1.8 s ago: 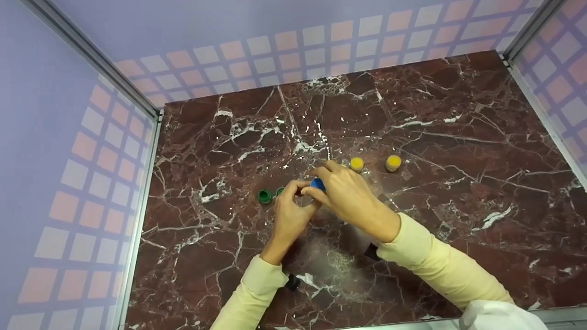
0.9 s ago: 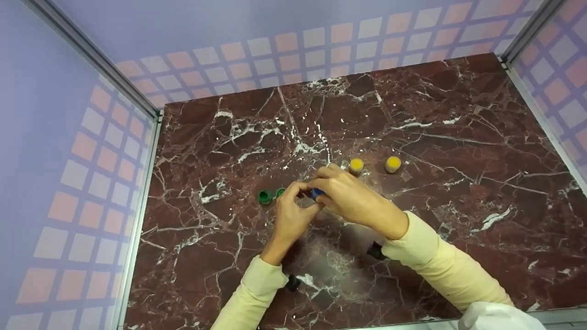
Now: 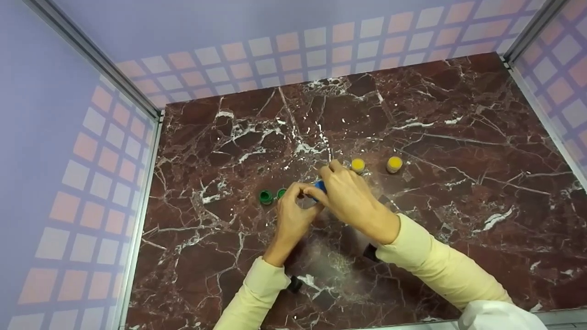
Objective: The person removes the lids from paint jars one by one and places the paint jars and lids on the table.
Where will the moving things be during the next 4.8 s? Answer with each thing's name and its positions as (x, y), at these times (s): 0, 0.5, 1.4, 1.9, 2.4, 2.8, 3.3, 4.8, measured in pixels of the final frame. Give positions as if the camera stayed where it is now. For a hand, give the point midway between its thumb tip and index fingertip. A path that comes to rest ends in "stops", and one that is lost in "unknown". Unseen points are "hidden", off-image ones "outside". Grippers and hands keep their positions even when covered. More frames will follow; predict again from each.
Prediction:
blue paint jar: (314, 192) (313, 193) (313, 197) (314, 198) (313, 195) (312, 191) (306, 187) (302, 193)
blue paint jar lid: (321, 186) (319, 188) (319, 195) (320, 197) (321, 189) (327, 180) (331, 180) (318, 199)
left hand: (317, 191) (317, 190) (319, 190) (319, 191) (316, 190) (311, 187) (306, 184) (300, 189)
right hand: (313, 181) (313, 186) (315, 192) (315, 195) (316, 189) (320, 176) (324, 177) (316, 195)

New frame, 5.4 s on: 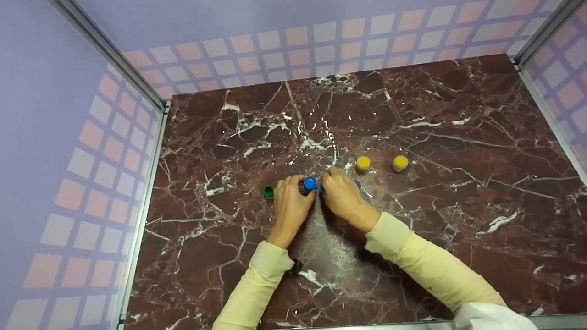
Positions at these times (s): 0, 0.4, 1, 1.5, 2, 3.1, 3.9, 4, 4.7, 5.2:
left hand: (307, 180) (306, 181) (305, 182) (303, 183) (304, 184) (336, 187) (350, 181) (351, 181) (353, 182) (353, 185)
right hand: (323, 183) (321, 183) (321, 185) (320, 184) (319, 182) (372, 180) (384, 185) (385, 186) (384, 188) (377, 183)

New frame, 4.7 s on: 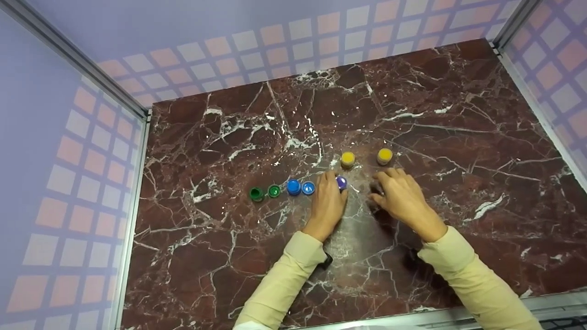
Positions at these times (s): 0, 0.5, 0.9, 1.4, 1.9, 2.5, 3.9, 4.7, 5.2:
right hand: (369, 183) (361, 178) (348, 176) (335, 174) (335, 174) (336, 174) stops

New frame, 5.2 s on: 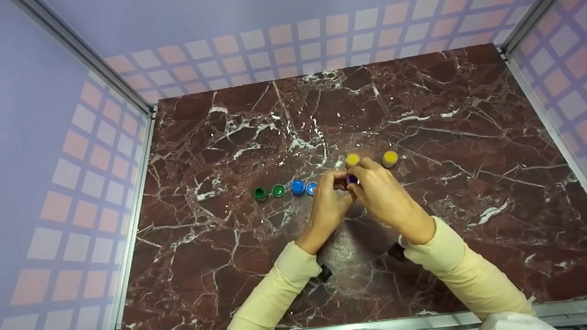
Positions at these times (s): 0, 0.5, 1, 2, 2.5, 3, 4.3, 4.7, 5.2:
right hand: (347, 176) (346, 180) (344, 164) (341, 173) (343, 177) (342, 185) (343, 174) (344, 178) (345, 181)

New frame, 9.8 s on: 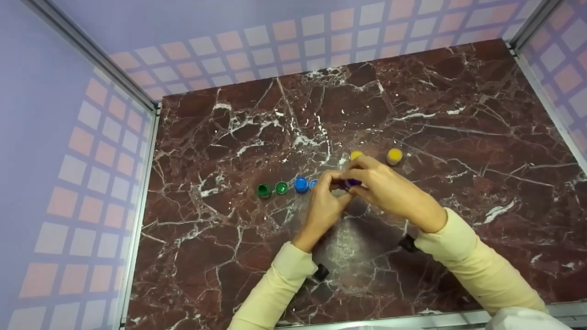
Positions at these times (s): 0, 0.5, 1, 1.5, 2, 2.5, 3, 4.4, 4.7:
purple paint jar: (348, 185) (347, 187) (345, 183) (339, 178) (328, 174) (333, 177) (341, 182) stops
purple paint jar lid: (353, 182) (352, 185) (352, 178) (366, 169) (375, 172) (377, 178) (376, 181) (364, 184) (360, 186)
left hand: (349, 180) (350, 181) (345, 178) (338, 174) (328, 171) (333, 173) (341, 177) stops
right hand: (343, 180) (349, 181) (348, 175) (358, 170) (366, 171) (368, 177) (368, 180) (360, 179) (354, 181)

